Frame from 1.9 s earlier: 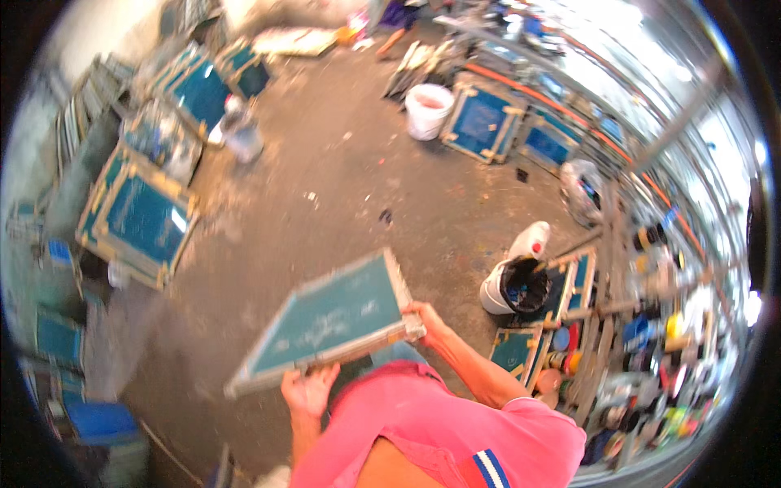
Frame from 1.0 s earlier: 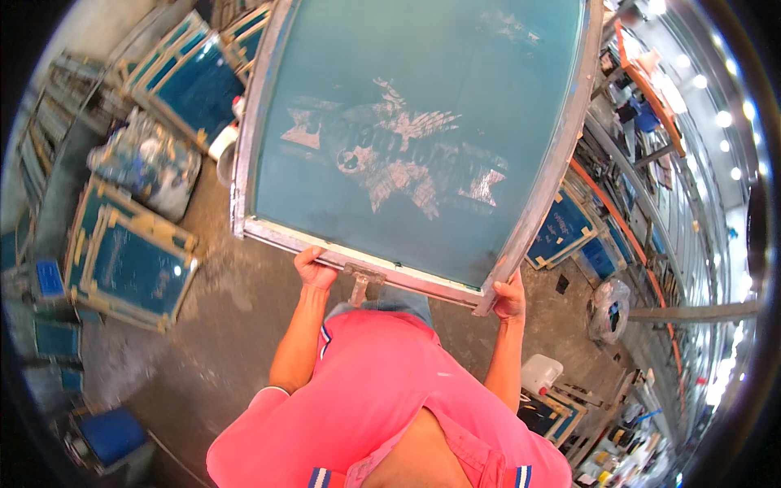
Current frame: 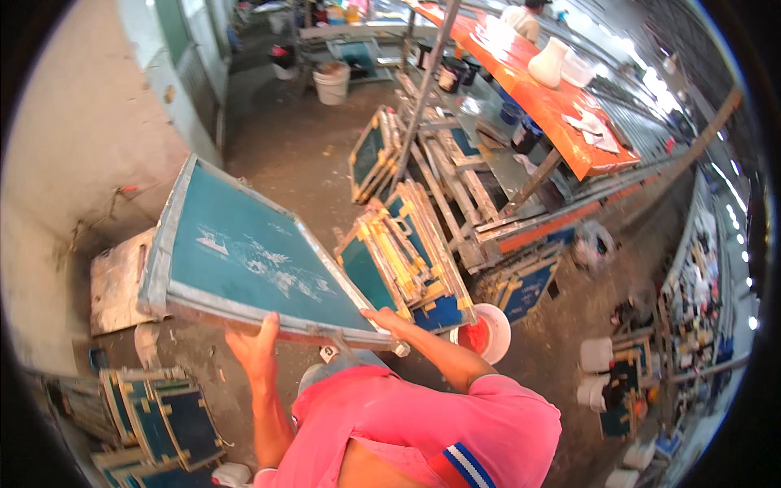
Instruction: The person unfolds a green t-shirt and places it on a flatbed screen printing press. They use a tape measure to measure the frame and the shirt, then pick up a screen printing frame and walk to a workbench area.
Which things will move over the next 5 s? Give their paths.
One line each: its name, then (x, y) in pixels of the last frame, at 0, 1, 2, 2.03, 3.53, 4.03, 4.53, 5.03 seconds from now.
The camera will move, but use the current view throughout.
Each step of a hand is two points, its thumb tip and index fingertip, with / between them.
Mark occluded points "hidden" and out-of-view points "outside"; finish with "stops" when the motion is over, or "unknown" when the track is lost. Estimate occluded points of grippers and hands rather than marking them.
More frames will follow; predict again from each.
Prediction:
teal screen printing frame with metal border: (256, 259) (257, 128) (254, 190) (260, 192) (371, 255) (377, 266) stops
wooden squeegee with green blade: hidden hidden hidden hidden hidden (577, 167) (577, 167) (591, 177)
left hand: (276, 317)/(251, 300) (241, 96)/(243, 100) (199, 125)/(210, 124) (200, 130)/(210, 130) (322, 267)/(305, 258) (594, 207)/(601, 193) (610, 147)/(618, 121) (612, 145)/(617, 121)
right hand: (363, 314)/(375, 320) (284, 192)/(289, 208) (308, 267)/(326, 287) (314, 267)/(333, 286) (445, 402)/(453, 391) (528, 416)/(524, 421) (584, 198)/(579, 202) (591, 218)/(589, 213)

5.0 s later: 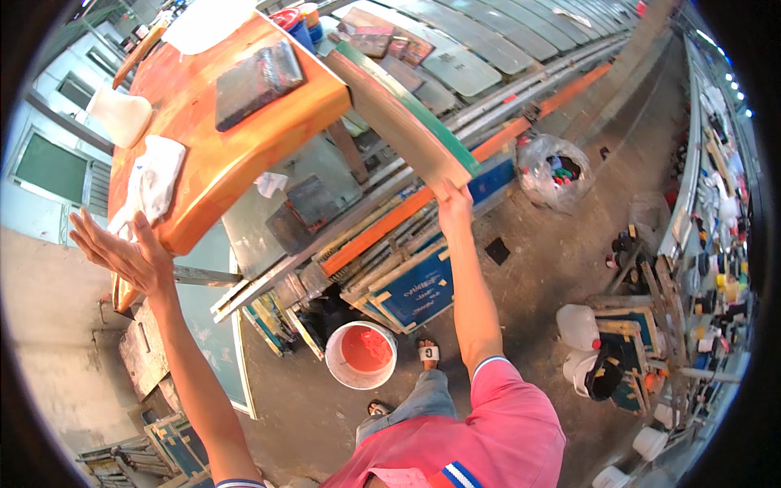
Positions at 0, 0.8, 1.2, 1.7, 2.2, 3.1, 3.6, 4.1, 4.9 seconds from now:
teal screen printing frame with metal border: (214, 329) (214, 329) (214, 329) (214, 329) (214, 329) (214, 329) (214, 329) (220, 318) (162, 300)
wooden squeegee with green blade: (400, 116) (324, 461) (214, 416) (200, 336) (199, 335) (208, 326) (200, 326) (204, 326) (142, 307)
left hand: (138, 208)/(81, 208) (325, 444)/(316, 431) (246, 430)/(242, 423) outside (268, 483)/(275, 482) outside (241, 463)/(246, 463) (189, 387)/(191, 388) (139, 349)/(149, 360)
right hand: (446, 181)/(450, 168) (394, 408)/(389, 387) (242, 412)/(244, 405) (219, 329)/(220, 320) (218, 328)/(221, 318) (227, 315)/(228, 298) (225, 319)/(224, 303) (281, 372)/(295, 371) (191, 335)/(211, 341)

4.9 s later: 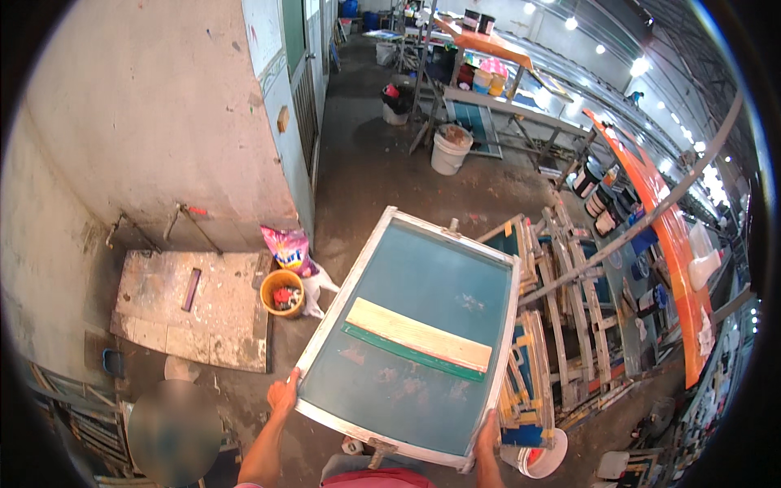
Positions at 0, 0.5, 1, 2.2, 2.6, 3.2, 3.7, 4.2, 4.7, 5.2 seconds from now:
teal screen printing frame with metal border: (412, 335) (394, 194) (383, 109) (367, 45) (358, 32) (365, 22) (365, 14) (382, 7) (389, 5) (373, 0)
wooden squeegee with green blade: (417, 339) (396, 187) (382, 101) (368, 40) (359, 27) (365, 18) (365, 10) (381, 3) (390, 0) (374, 2)
left hand: (298, 370)/(289, 387) (307, 249)/(309, 273) (316, 129)/(318, 153) (328, 50)/(328, 60) (327, 32)/(327, 41) (335, 22)/(335, 29) (338, 11)/(338, 16) (356, 3)/(355, 8) (373, 1)/(375, 5) (379, 4)/(377, 7)
right hand: (494, 410)/(487, 419) (488, 223)/(486, 244) (450, 124)/(454, 142) (401, 49)/(404, 59) (388, 34)/(390, 43) (387, 24)/(388, 30) (383, 17)/(383, 23) (387, 9)/(385, 14) (379, 4)/(378, 9) (348, 4)/(347, 9)

